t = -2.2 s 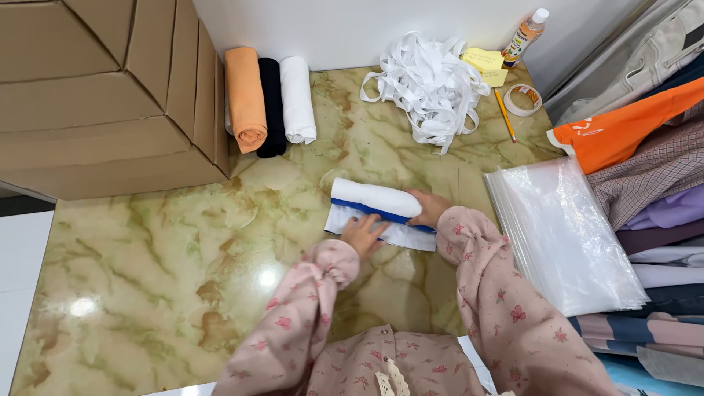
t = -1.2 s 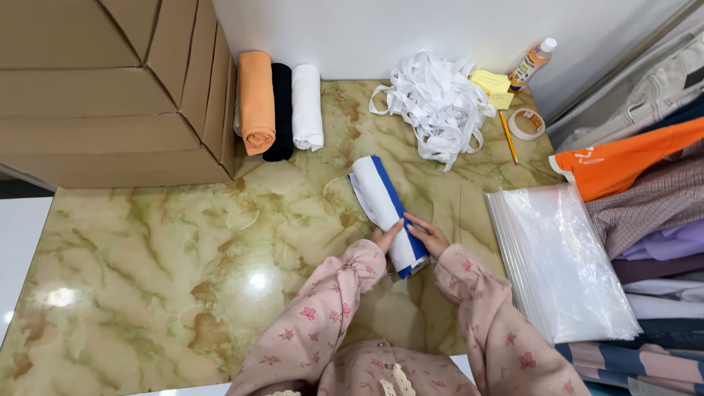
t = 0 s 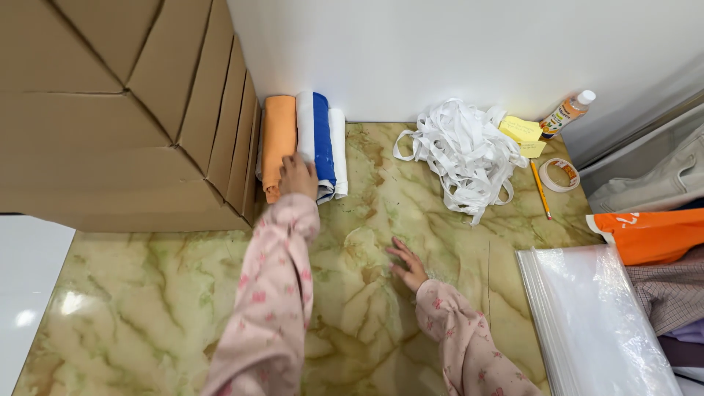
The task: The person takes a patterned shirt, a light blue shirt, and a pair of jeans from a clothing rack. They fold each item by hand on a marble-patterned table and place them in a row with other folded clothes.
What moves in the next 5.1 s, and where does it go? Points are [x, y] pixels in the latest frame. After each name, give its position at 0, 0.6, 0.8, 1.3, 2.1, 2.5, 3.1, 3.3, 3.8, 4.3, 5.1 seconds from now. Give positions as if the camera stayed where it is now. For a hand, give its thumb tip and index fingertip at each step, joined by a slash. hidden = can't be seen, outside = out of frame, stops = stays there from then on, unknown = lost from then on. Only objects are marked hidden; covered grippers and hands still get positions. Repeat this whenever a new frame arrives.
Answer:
white and blue rolled garment: [315, 143] [324, 167] [324, 167] hidden hidden hidden hidden hidden hidden hidden hidden
left hand: [313, 164]/[303, 162] [392, 248]/[398, 245] [439, 267]/[447, 263] outside outside outside outside outside outside outside outside
right hand: [389, 264]/[384, 247] [594, 336]/[591, 316] outside/[673, 375] outside outside outside outside outside outside outside outside

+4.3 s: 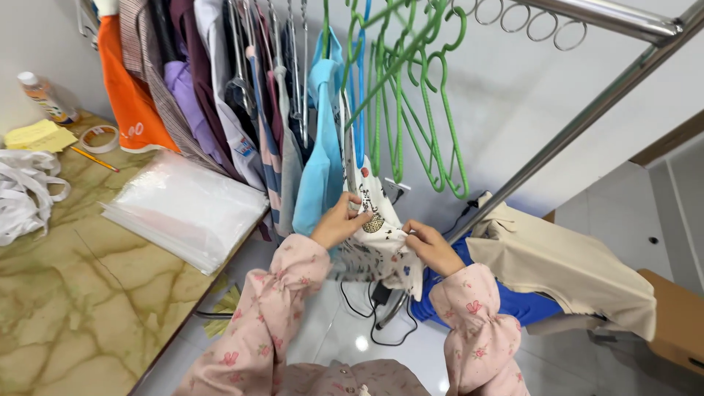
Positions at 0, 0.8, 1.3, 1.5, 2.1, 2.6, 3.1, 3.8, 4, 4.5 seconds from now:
white patterned shirt: [376, 236] [385, 289] [400, 263] [400, 259] [386, 283] [390, 283] [401, 262] [375, 263] [381, 263] [391, 266]
left hand: [370, 217]/[360, 205] [399, 234]/[400, 241] [402, 226]/[400, 233] [392, 223]/[391, 222] [388, 223]/[377, 214] [401, 262]/[388, 244] [334, 248]/[329, 243] [305, 238]/[297, 237] [314, 223]/[309, 219] [324, 226]/[343, 227]
right hand: [409, 237]/[402, 238] [419, 273]/[415, 246] [420, 248]/[420, 235] [418, 243]/[414, 235] [382, 243]/[393, 231] [389, 246]/[388, 238] [471, 217]/[472, 223] [460, 251]/[459, 255] [467, 226]/[465, 227] [476, 222]/[475, 219]

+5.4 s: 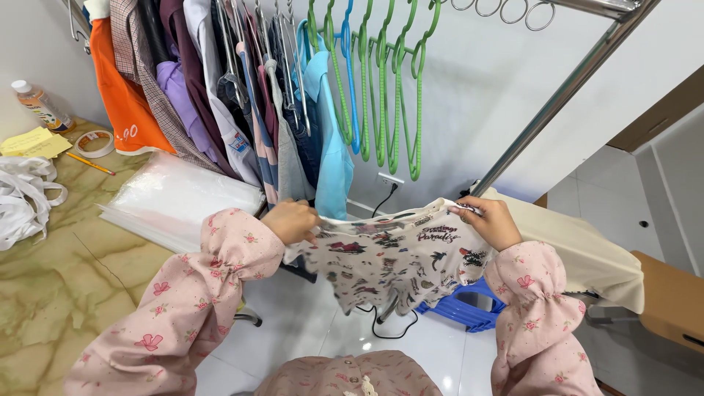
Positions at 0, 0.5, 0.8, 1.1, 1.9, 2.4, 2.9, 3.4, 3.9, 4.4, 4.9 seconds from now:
white patterned shirt: [387, 255] [398, 245] [392, 245] [395, 244] [388, 257] [377, 264] [381, 276] [406, 279] [380, 256] [308, 262] [122, 340]
left hand: [317, 244]/[314, 228] [346, 221]/[349, 213] [345, 239]/[352, 215] [329, 253]/[341, 247] [327, 242]/[312, 240] [385, 227]/[383, 221] [380, 217]/[394, 235] [398, 280]/[406, 215] [381, 234]/[374, 221] [280, 269]/[277, 267] [76, 363]/[78, 352]
right hand: [456, 210]/[453, 208] [461, 197]/[461, 194] [478, 190]/[479, 189] [474, 189]/[476, 189] [479, 230]/[475, 236] [383, 228]/[375, 230] [380, 241]/[379, 238] [407, 269]/[399, 262] [437, 230]/[433, 227] [348, 238]/[328, 230] [152, 288]/[137, 282]

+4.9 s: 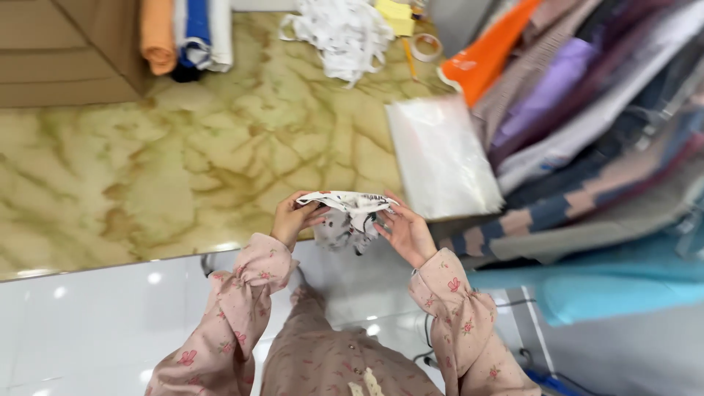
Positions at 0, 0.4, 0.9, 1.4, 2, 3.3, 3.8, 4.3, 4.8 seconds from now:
white patterned shirt: [345, 217] [317, 194] [316, 183] [313, 190] [309, 191] [316, 192] [314, 186] [319, 190] [319, 193]
left hand: [318, 202]/[322, 195] [284, 148]/[284, 143] [291, 139]/[290, 128] [283, 155]/[277, 137] [285, 160]/[283, 161] [286, 142]/[287, 138] [289, 145]/[280, 139] [300, 148]/[302, 138] [292, 155]/[295, 149]
right hand: [391, 207]/[385, 191] [341, 137]/[336, 132] [334, 113]/[330, 117] [327, 157]/[325, 135] [325, 141]/[321, 144] [329, 144]/[326, 134] [326, 140]/[324, 131] [322, 137]/[326, 129] [324, 149]/[326, 136]

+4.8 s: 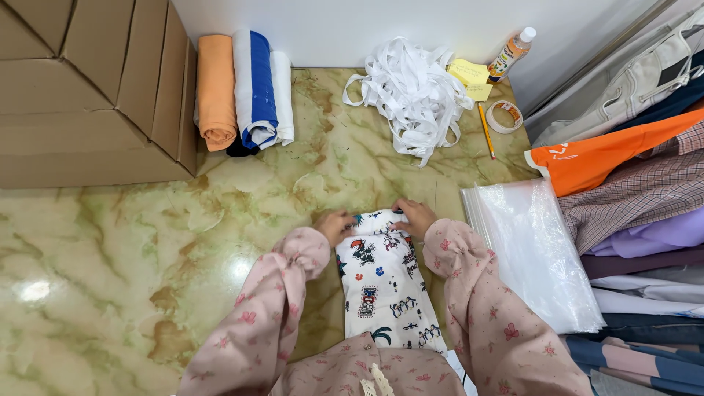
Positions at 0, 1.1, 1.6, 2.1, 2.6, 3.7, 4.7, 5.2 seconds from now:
white patterned shirt: [385, 279] [383, 289] [362, 282] [361, 279] [366, 270] [366, 279] [358, 256] [345, 246]
left hand: [354, 231]/[357, 223] [344, 241]/[347, 219] [338, 242]/[313, 215] [335, 243]/[311, 210] [337, 237]/[316, 200] [357, 245]/[361, 233] [340, 220]/[338, 223] [330, 231]/[329, 208]
right hand: [391, 227]/[393, 211] [390, 236]/[387, 219] [382, 237]/[391, 221] [381, 230]/[388, 217] [383, 225]/[382, 204] [379, 249]/[375, 222] [370, 246]/[367, 218] [364, 241]/[362, 212]

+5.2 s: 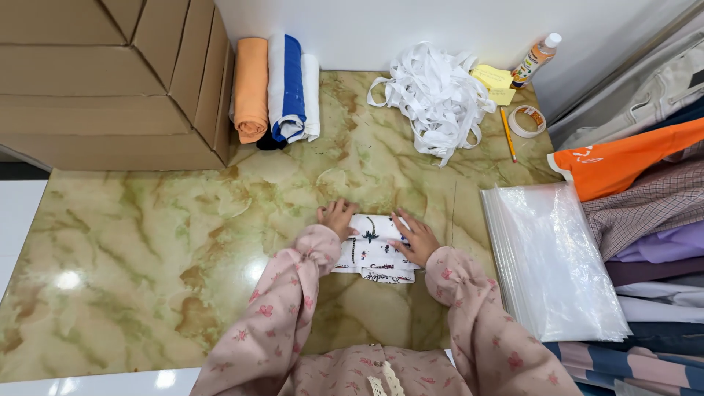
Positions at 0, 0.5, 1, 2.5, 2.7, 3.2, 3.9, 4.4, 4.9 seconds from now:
white patterned shirt: [373, 245] [376, 234] [373, 235] [327, 102] [331, 94] [331, 94] [331, 94] [331, 94] hidden
left hand: [356, 232]/[357, 209] [355, 215]/[353, 215] [344, 237]/[348, 235] [334, 127]/[310, 143] [354, 160]/[354, 145] [342, 169]/[339, 149] [338, 215]/[333, 202] [589, 261]/[599, 264] outside
right hand: [391, 242]/[390, 214] [392, 239]/[389, 214] [393, 243]/[391, 228] [359, 206]/[364, 184] [360, 204]/[363, 182] [362, 207]/[364, 187] [512, 259]/[512, 245] outside outside

